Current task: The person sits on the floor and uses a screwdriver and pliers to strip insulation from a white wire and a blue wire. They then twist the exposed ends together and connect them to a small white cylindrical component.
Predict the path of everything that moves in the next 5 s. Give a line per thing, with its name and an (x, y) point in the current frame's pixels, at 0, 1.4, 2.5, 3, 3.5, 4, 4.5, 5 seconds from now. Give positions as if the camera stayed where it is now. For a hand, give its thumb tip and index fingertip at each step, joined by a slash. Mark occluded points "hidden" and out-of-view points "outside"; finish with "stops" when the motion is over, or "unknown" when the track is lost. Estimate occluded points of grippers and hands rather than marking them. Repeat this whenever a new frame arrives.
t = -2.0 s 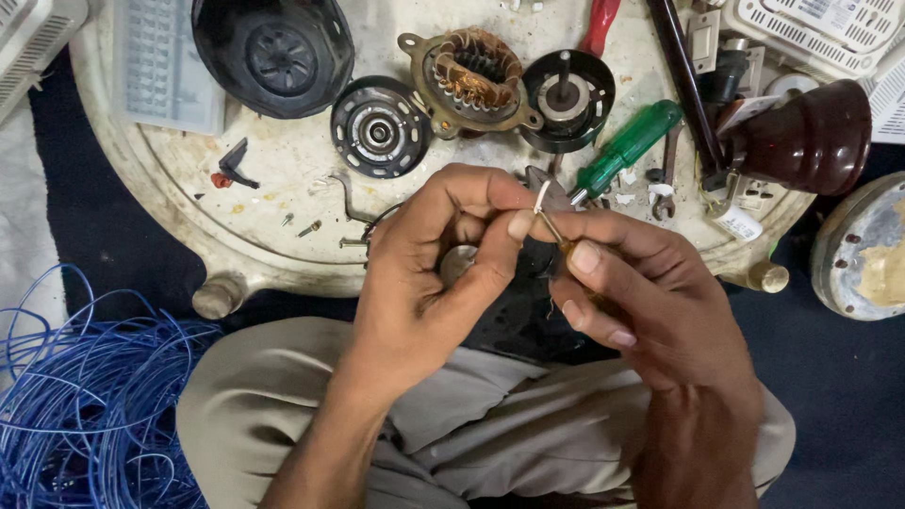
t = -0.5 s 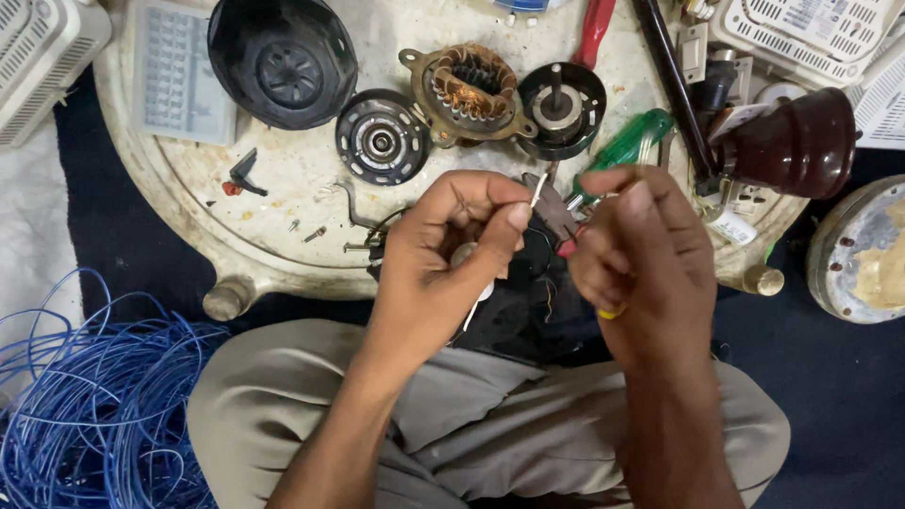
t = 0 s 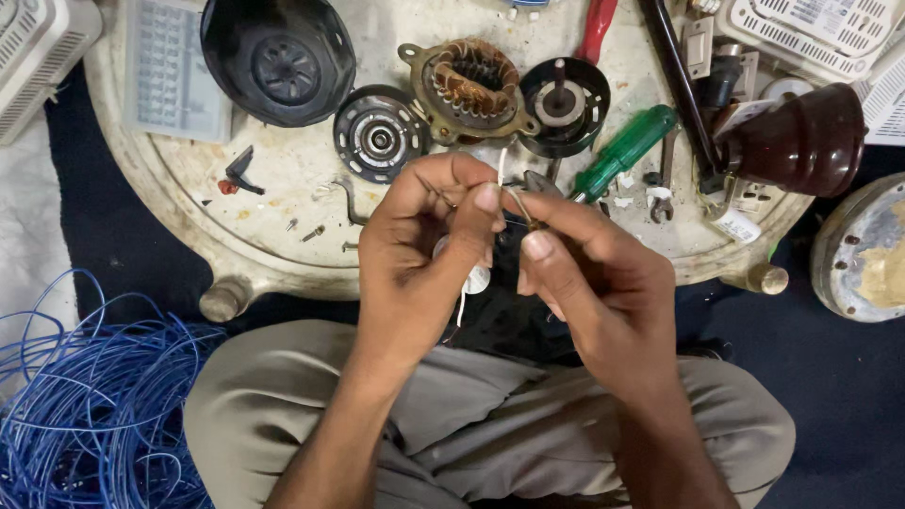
small yellow-handled screwdriver: (537, 233) (524, 233) (530, 239) (530, 222) (520, 208) (513, 203) (535, 184) (517, 211)
white cylindrical capacitor with wire leads: (470, 271) (469, 260) (474, 260) (494, 268) (498, 275) (487, 271) (513, 284) (494, 262)
left hand: (493, 198)/(494, 187) (489, 212)/(481, 194) (497, 217)/(485, 195) (505, 201)/(501, 158) (501, 194)/(500, 172) (495, 189)/(491, 175) (514, 200)/(514, 193) (473, 183)/(479, 164)
right hand: (538, 243)/(525, 193) (531, 248)/(516, 189) (534, 250)/(516, 200) (533, 236)/(523, 188) (520, 224)/(519, 189) (515, 220)/(509, 187) (536, 208)/(535, 171) (521, 231)/(512, 185)

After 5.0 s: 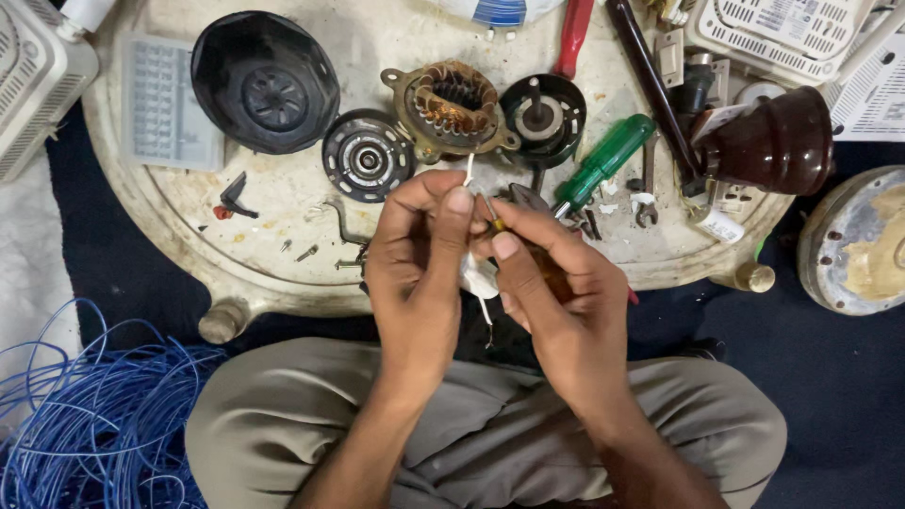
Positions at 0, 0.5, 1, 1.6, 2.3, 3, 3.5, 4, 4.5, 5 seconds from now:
small yellow-handled screwdriver: (501, 228) (499, 229) (502, 229) (507, 228) (500, 226) (498, 226) (499, 219) (499, 209) (501, 221) (508, 226)
left hand: (456, 203)/(462, 185) (465, 207)/(463, 188) (473, 212)/(470, 196) (480, 213)/(473, 196) (466, 212)/(466, 193) (470, 207)/(463, 181) (470, 203)/(471, 185) (475, 201)/(474, 192) (466, 199)/(473, 177) (477, 208)/(481, 182)
right hand: (505, 246)/(495, 203) (505, 251)/(496, 205) (510, 252)/(499, 208) (512, 247)/(503, 209) (508, 248)/(499, 205) (501, 247)/(498, 208) (497, 231)/(497, 189) (500, 225)/(498, 191) (501, 241)/(498, 191) (511, 248)/(506, 203)

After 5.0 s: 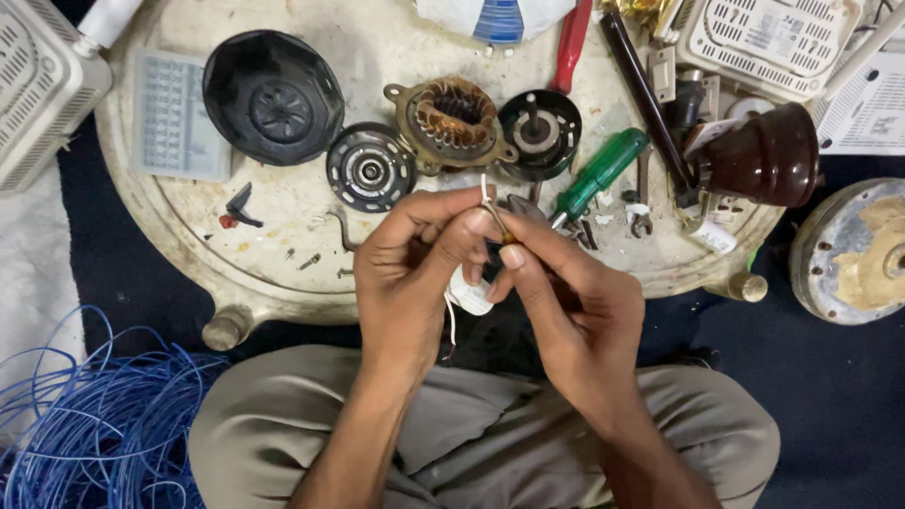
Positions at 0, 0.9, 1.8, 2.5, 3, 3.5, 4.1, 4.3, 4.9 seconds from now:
small yellow-handled screwdriver: (509, 240) (506, 236) (501, 241) (505, 243) (504, 239) (502, 233) (564, 225) (574, 230) (569, 233)
left hand: (478, 223)/(483, 199) (479, 224)/(478, 208) (475, 227)/(471, 214) (468, 225)/(477, 203) (475, 223)/(479, 203) (480, 224)/(476, 211) (516, 249)/(510, 224) (514, 245)/(503, 226) (517, 250)/(511, 223)
right hand: (511, 261)/(507, 218) (506, 256)/(503, 213) (499, 261)/(498, 218) (509, 264)/(504, 221) (507, 259)/(502, 221) (500, 248)/(492, 217) (548, 236)/(544, 214) (547, 239)/(544, 220) (543, 242)/(541, 228)

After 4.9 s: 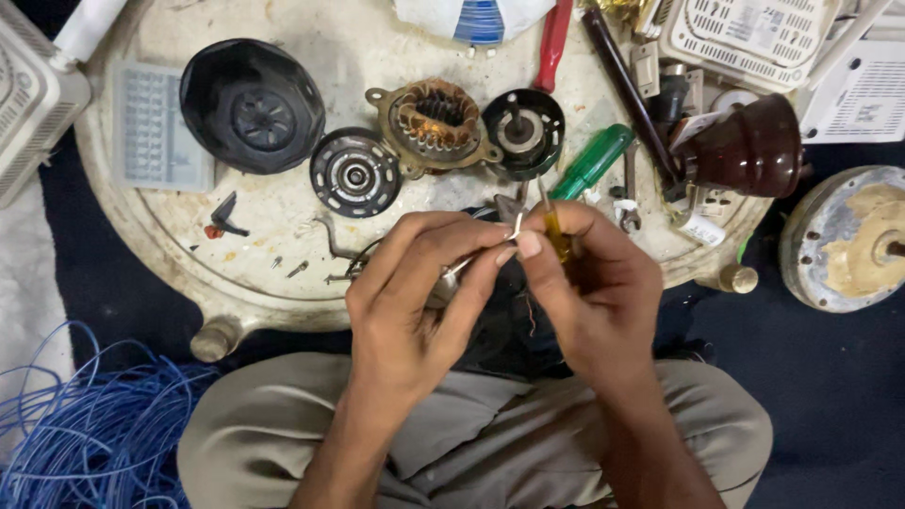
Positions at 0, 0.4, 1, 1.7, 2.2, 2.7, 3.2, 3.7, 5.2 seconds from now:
small yellow-handled screwdriver: (554, 230) (551, 252) (554, 253) (559, 243) (564, 238) (562, 243) (557, 237) (546, 244) (567, 249)
white cylindrical capacitor with wire leads: (447, 284) (504, 241) (504, 244) (503, 239) (516, 245) (512, 246) (503, 233) (472, 275) (509, 258)
left hand: (500, 250)/(492, 223) (494, 250)/(484, 227) (499, 262)/(480, 223) (489, 236)/(481, 214) (498, 248)/(497, 220) (508, 252)/(493, 222) (496, 243)/(480, 219) (517, 263)/(493, 237) (497, 242)/(480, 215)
right hand: (528, 241)/(526, 226) (513, 254)/(521, 238) (512, 249)/(525, 234) (522, 244)/(520, 225) (520, 246)/(534, 231) (518, 252)/(532, 236) (517, 243)/(518, 227) (521, 261)/(517, 254) (522, 239)/(532, 221)

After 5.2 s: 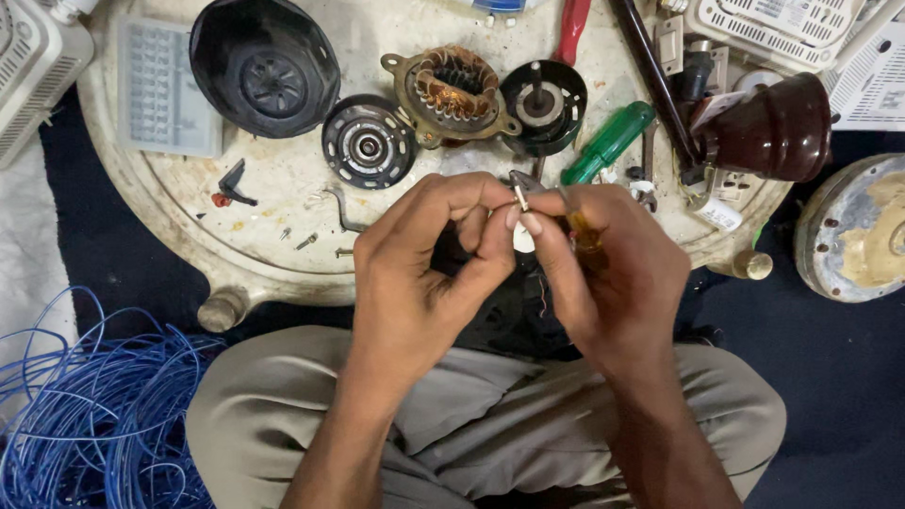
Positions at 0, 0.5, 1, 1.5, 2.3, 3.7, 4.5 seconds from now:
small yellow-handled screwdriver: (581, 230) (575, 241) (576, 247) (563, 233) (593, 215) (581, 239) (601, 239)
left hand: (512, 221)/(496, 191) (502, 223)/(496, 191) (510, 227)/(501, 195) (530, 235)/(495, 198) (515, 225)/(518, 188) (513, 223)/(507, 192) (475, 208)/(465, 185)
right hand: (534, 219)/(546, 200) (526, 226)/(562, 226) (518, 228)/(558, 218) (524, 218)/(547, 195) (549, 210)/(536, 193) (552, 215)/(552, 199) (548, 221)/(541, 206)

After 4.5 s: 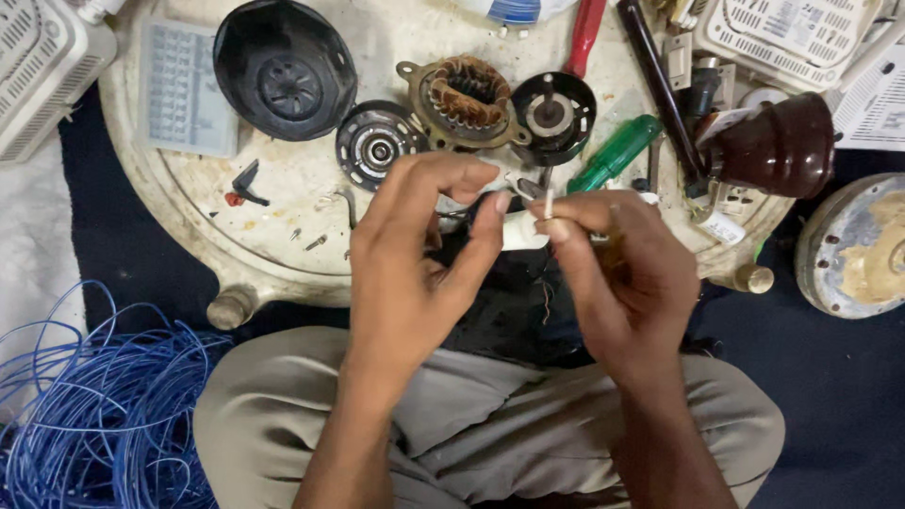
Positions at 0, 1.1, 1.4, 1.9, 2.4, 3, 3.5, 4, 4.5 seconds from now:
small yellow-handled screwdriver: (612, 246) (618, 238) (633, 234) (613, 242) (599, 258) (604, 253) (631, 257) (629, 262) (609, 281)
white cylindrical capacitor with wire leads: (523, 230) (531, 242) (548, 245) (531, 232) (525, 237) (519, 233) (531, 230) (529, 222) (542, 209)
left hand: (491, 213)/(482, 190) (514, 226)/(502, 190) (526, 237)/(542, 203) (520, 221)/(519, 193) (521, 228)/(505, 186) (510, 236)/(496, 213) (525, 234)/(522, 204) (516, 230)/(511, 211) (520, 239)/(515, 214)
right hand: (561, 227)/(554, 213) (547, 233)/(548, 211) (557, 223)/(559, 201) (541, 228)/(544, 200) (533, 222)/(548, 207) (538, 238)/(548, 224) (550, 234)/(565, 220) (548, 236)/(564, 218) (537, 231)/(563, 217)

